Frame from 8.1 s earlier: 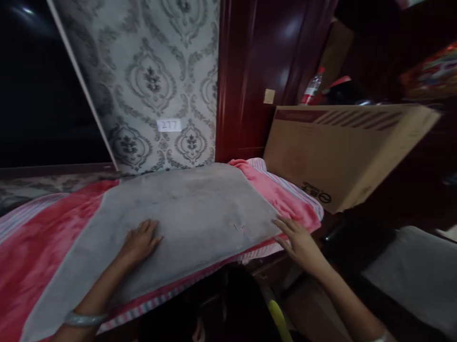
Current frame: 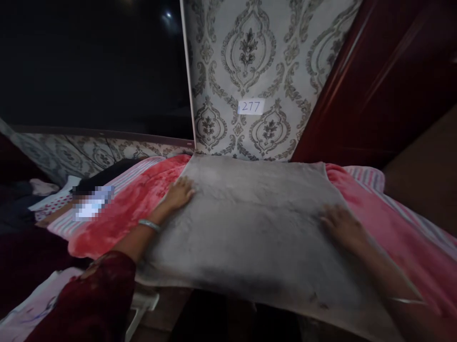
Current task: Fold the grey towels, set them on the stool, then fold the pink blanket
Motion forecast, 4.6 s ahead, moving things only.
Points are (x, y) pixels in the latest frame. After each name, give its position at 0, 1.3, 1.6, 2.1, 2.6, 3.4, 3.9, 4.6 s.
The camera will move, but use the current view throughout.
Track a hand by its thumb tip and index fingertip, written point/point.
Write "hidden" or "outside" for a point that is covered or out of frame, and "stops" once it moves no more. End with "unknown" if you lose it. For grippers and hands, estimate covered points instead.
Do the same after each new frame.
grey towel: (253, 219) (238, 216) (239, 215) (246, 215) (248, 212) (248, 209) (248, 213) (247, 209)
left hand: (203, 199)/(203, 190) (159, 216)/(159, 205) (203, 201)/(201, 190) stops
right hand: (321, 219)/(318, 207) (282, 227)/(282, 213) (281, 225)/(281, 211) (355, 235)/(359, 229) (378, 236)/(375, 239) (410, 271)/(408, 274) (430, 290)/(425, 284) (352, 206)/(351, 209)

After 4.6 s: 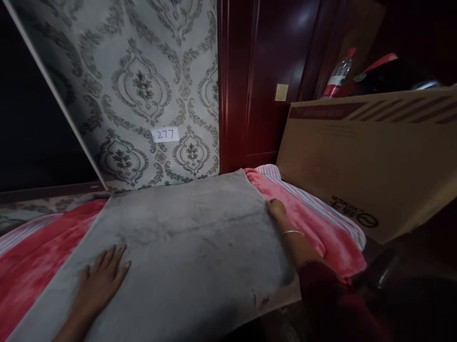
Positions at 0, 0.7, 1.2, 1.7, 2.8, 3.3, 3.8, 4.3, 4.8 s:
grey towel: (187, 242) (192, 234) (185, 232) (186, 239) (196, 248) (192, 249) (187, 251) (196, 254) (197, 254)
left hand: (125, 262)/(122, 248) (182, 235)/(182, 223) (193, 233)/(194, 217) (197, 230)/(194, 218) unknown
right hand: (267, 201)/(269, 203) (253, 186)/(255, 189) (251, 184)/(254, 184) (232, 193)/(232, 186) (232, 210)/(232, 205) (222, 238)/(219, 225) (278, 240)/(278, 228) (299, 237)/(299, 235) (305, 238)/(307, 244)

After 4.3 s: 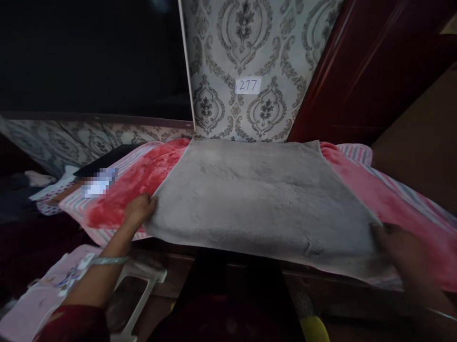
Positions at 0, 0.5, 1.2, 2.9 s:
grey towel: (253, 192) (255, 191) (240, 188) (255, 192)
left hand: (155, 197)/(150, 202) (152, 197)/(145, 202) (204, 183)/(205, 173) (173, 170)/(171, 165)
right hand: (370, 221)/(368, 221) (378, 224)/(375, 232) (389, 234)/(385, 240) (344, 188)/(340, 185)

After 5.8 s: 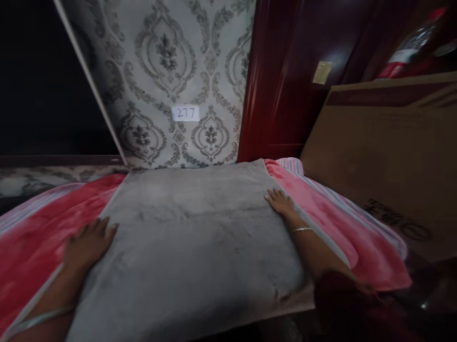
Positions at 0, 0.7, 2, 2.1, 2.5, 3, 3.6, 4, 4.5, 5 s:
grey towel: (200, 228) (208, 235) (201, 233) (201, 233) (206, 235) (209, 236) (209, 238) (206, 236) (205, 233) (200, 237)
right hand: (265, 197)/(267, 191) (276, 233)/(275, 220) stops

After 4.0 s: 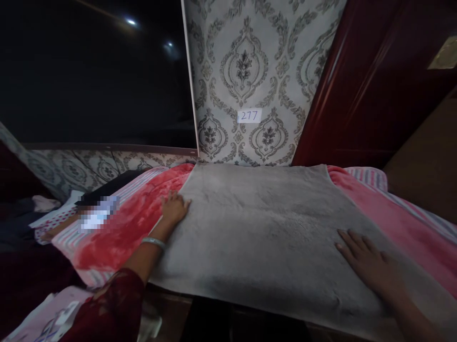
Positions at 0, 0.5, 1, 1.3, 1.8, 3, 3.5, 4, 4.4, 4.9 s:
grey towel: (258, 223) (256, 221) (252, 222) (253, 223) (254, 222) (252, 219) (251, 210) (252, 214) (252, 219) (257, 221)
left hand: (191, 200)/(186, 197) (211, 199)/(210, 193) (199, 201)/(195, 193) (233, 211)/(233, 200) (218, 206)/(214, 197) (246, 209)/(245, 199) (255, 213)/(254, 201) (265, 217)/(266, 203) (268, 201)/(266, 193) (186, 195)/(183, 190)
right hand: (341, 247)/(338, 231) (338, 247)/(338, 232) (338, 244)/(337, 230) (338, 243)/(337, 230) (337, 244)/(336, 230) (310, 221)/(309, 209) (284, 207)/(280, 197) (337, 207)/(341, 202) (339, 209)/(342, 203) (340, 210)/(343, 205)

